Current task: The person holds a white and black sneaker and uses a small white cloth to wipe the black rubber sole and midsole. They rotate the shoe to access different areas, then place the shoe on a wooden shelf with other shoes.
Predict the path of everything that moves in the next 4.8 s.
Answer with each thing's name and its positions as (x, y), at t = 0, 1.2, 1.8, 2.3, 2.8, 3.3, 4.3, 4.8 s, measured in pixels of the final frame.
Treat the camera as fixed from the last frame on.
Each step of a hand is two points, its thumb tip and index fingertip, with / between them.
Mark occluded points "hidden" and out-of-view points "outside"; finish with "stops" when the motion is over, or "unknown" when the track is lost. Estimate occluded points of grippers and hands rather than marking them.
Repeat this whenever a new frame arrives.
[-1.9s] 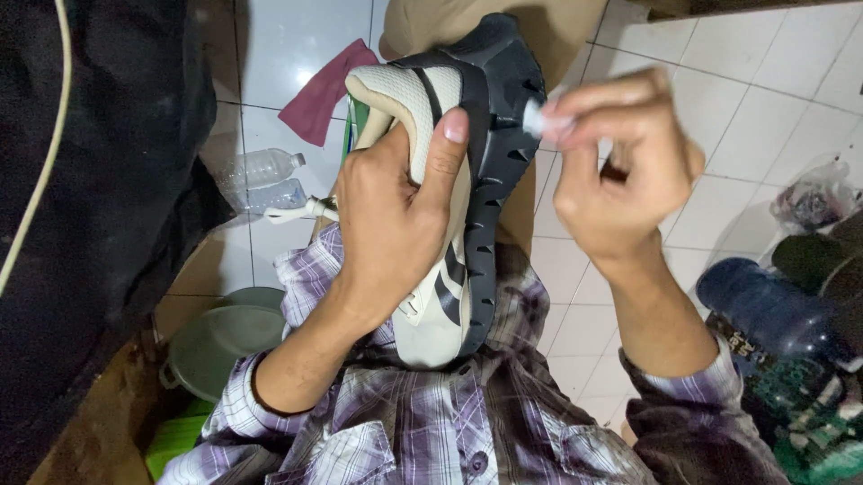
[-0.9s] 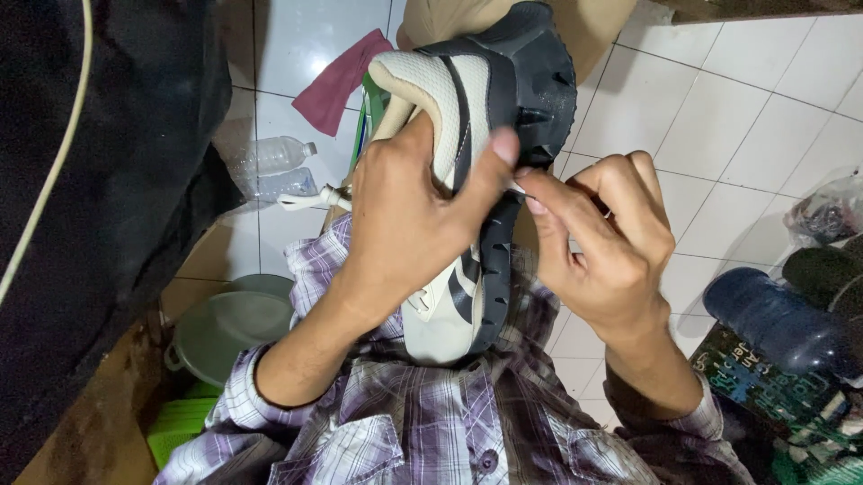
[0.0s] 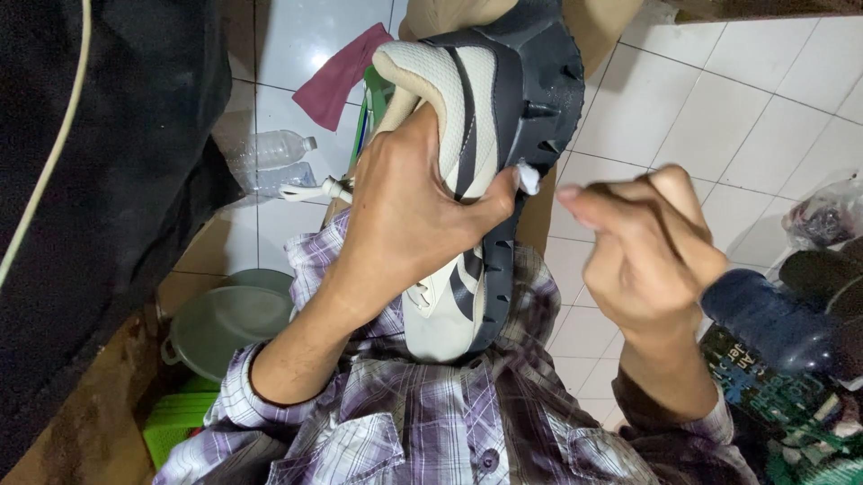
white and black sneaker: (472, 172) (471, 176) (472, 173) (481, 171) (498, 174) (506, 175) (486, 171) (491, 167)
small white cloth: (527, 178) (512, 175) (512, 175) (556, 151) (571, 157) (588, 167) (623, 176) (539, 204)
left hand: (507, 175)/(466, 158) (490, 124)/(469, 164) (481, 126)/(466, 154) (496, 134)/(470, 161) (537, 156)/(500, 165) (549, 158)/(505, 174) (492, 139)/(485, 151) (486, 127)/(467, 162)
right hand: (601, 183)/(575, 199) (536, 170)/(522, 180) (553, 165)/(524, 185) (589, 134)/(571, 153) (602, 149)/(594, 175) (652, 173)/(618, 179) (650, 155)/(649, 161) (568, 199)/(560, 208)

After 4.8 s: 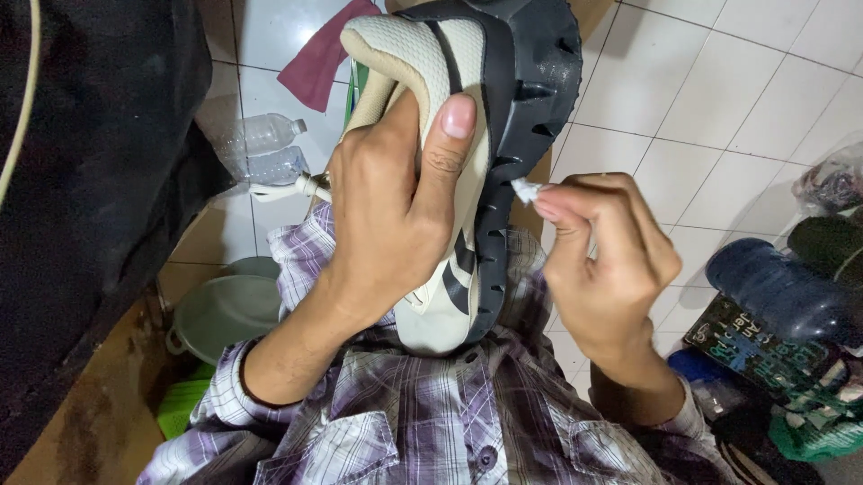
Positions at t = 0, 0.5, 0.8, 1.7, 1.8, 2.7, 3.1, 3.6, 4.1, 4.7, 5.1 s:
white and black sneaker: (467, 155) (479, 161) (469, 158) (464, 155) (464, 158) (487, 162) (458, 153) (448, 154) (462, 155) (458, 154) (464, 158)
small white cloth: (526, 191) hidden hidden (516, 187) (512, 183) (536, 210) (546, 222) (507, 182) (514, 157) (541, 167) (555, 92)
thin metal pick: hidden hidden hidden hidden hidden hidden (604, 254) (553, 226) (565, 202) (600, 214) (618, 129)
left hand: (456, 111)/(442, 150) (502, 122)/(461, 152) (481, 123)/(453, 150) (460, 114)/(453, 138) (473, 117)/(455, 147) (522, 137)/(491, 131) (448, 112)/(453, 119) (419, 108)/(428, 148) (454, 115)/(451, 131) (457, 112)/(452, 136) (474, 122)/(452, 159)
right hand: (557, 185)/(548, 195) (556, 188)/(536, 225) (548, 186)/(526, 213) (557, 182)/(533, 194) (547, 180)/(528, 196) (565, 204)/(542, 200) (550, 228)/(549, 232) (514, 188)/(523, 205) (531, 162)/(529, 182) (556, 170)/(549, 188) (575, 85)/(566, 104)

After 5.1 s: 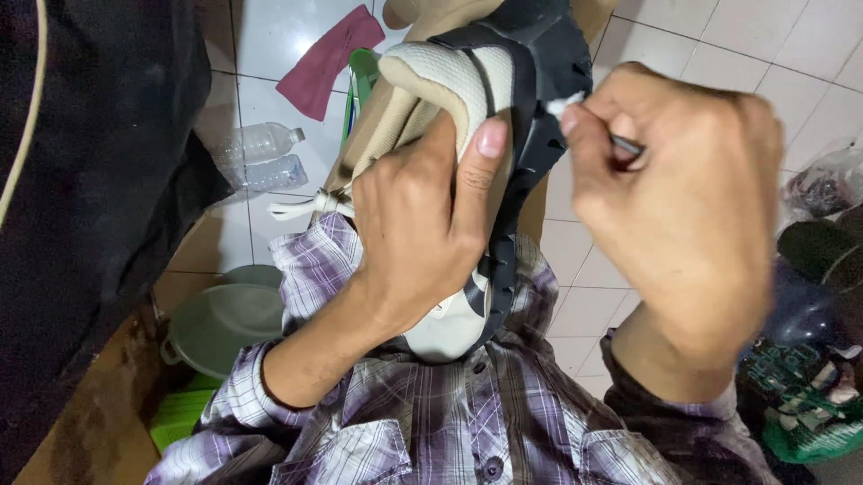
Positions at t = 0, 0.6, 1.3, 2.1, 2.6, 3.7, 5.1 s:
small white cloth: (561, 106) (607, 127) (587, 75) (556, 91) (557, 54) (566, 124) (522, 223)
thin metal pick: (622, 141) (667, 173) (661, 129) (623, 154) (645, 103) (644, 165) hidden
left hand: (489, 137)/(464, 170) (471, 130)/(453, 165) (478, 127)/(454, 163) (482, 130)/(458, 163) (481, 131)/(460, 158) (472, 122)/(462, 150) (460, 133)/(474, 142)
right hand: (580, 100)/(572, 117) (621, 121)/(651, 106) (625, 58)/(606, 76) (591, 78)/(583, 83) (598, 23)/(578, 55) (590, 99)/(591, 114) (555, 219)/(536, 224)

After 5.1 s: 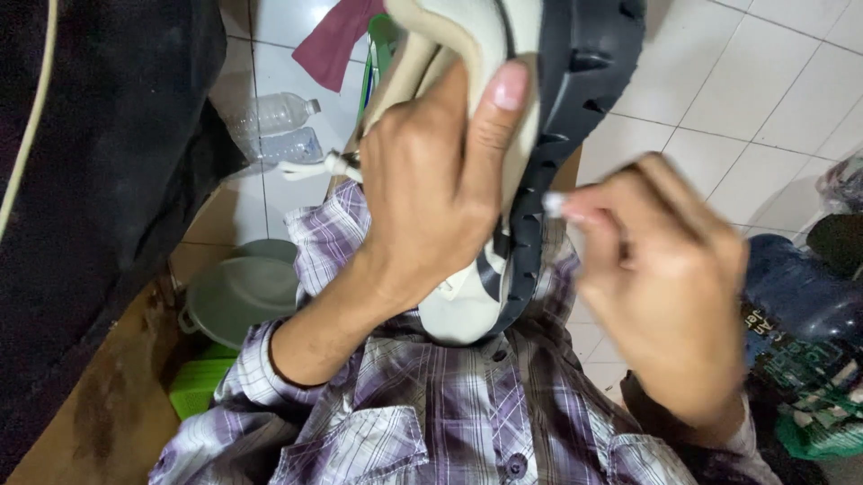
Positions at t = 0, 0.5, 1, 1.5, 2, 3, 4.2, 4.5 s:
white and black sneaker: (504, 141) (500, 139) (499, 148) (507, 154) (498, 152) (504, 150) (494, 161) (495, 158)
small white cloth: (554, 203) (529, 221) (526, 219) (533, 217) (587, 237) (561, 227) (524, 246) (542, 256)
thin metal pick: hidden hidden hidden hidden (656, 268) (629, 257) (573, 278) (604, 279)
left hand: (502, 92)/(509, 109) (478, 69)/(476, 111) (488, 79)/(476, 117) (526, 85)/(497, 115) (512, 90)/(499, 110) (510, 84)/(493, 112) (498, 92)/(478, 119) (492, 87)/(476, 112)
right hand: (592, 199)/(571, 204) (551, 216)/(537, 210) (571, 206)/(542, 219) (558, 207)/(551, 216) (601, 235)/(645, 241) (582, 219)/(639, 238) (539, 251)/(563, 259) (553, 258)/(585, 250)

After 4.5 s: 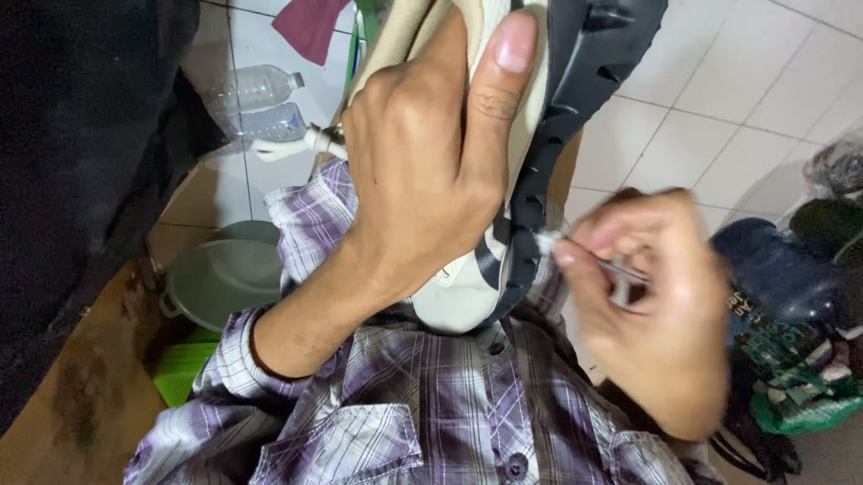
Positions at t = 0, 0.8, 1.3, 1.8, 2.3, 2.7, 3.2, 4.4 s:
small white cloth: (547, 242) (551, 275) (552, 265) (540, 256) (537, 254) (553, 264) (536, 245) (585, 262)
thin metal pick: (614, 268) (628, 299) (618, 290) (595, 283) (603, 293) (609, 300) (587, 279) (609, 242)
left hand: (508, 44)/(482, 80) (496, 33)/(486, 55) (506, 37)/(500, 39) (521, 39)/(505, 41) (531, 44)/(506, 45) (534, 50)/(506, 70) (536, 50)/(512, 52) (517, 41)/(495, 41)
right hand: (558, 244)/(595, 236) (563, 277)/(604, 281) (563, 269)/(596, 279) (556, 256)/(567, 262) (551, 248)/(548, 256) (563, 272)/(607, 281) (556, 250)/(574, 264) (601, 258)/(623, 243)

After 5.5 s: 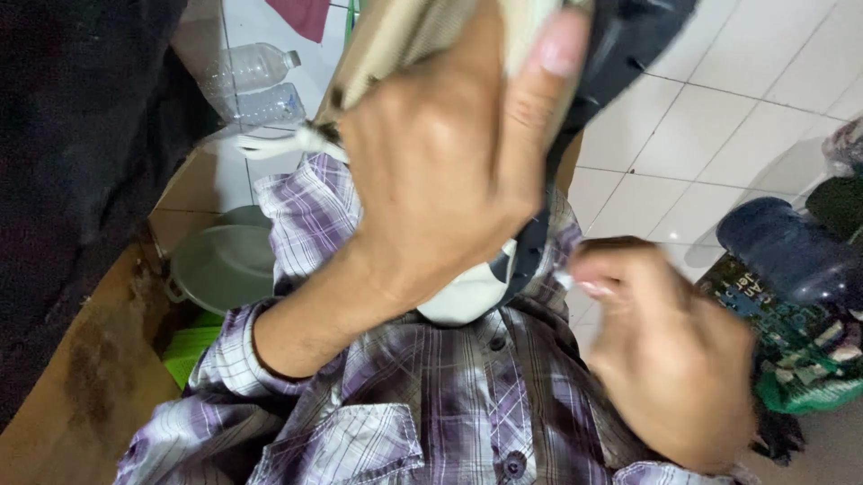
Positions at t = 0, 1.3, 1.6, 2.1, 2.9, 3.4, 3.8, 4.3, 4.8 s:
white and black sneaker: (512, 124) (300, 126) (317, 167) (309, 222) (317, 210) (307, 168) (323, 114) (336, 132) (328, 135)
small white cloth: (564, 279) (634, 232) (625, 219) (611, 181) (632, 177) (736, 139) (662, 167) (643, 107) (733, 174)
left hand: (558, 54)/(528, 21) (398, 236)/(380, 176) (428, 258)/(405, 209) (427, 281)/(438, 250) (435, 270)/(424, 229) (405, 223)/(359, 283) (354, 171)/(257, 165) (404, 185)/(294, 142) (394, 176)/(357, 159)
right hand: (623, 289)/(584, 265) (679, 212)/(736, 239) (678, 214)/(668, 255) (686, 178)/(663, 218) (731, 169)/(696, 218) (828, 156)/(777, 164) (730, 151)/(765, 199) (753, 112)/(705, 133) (827, 146)/(759, 188)

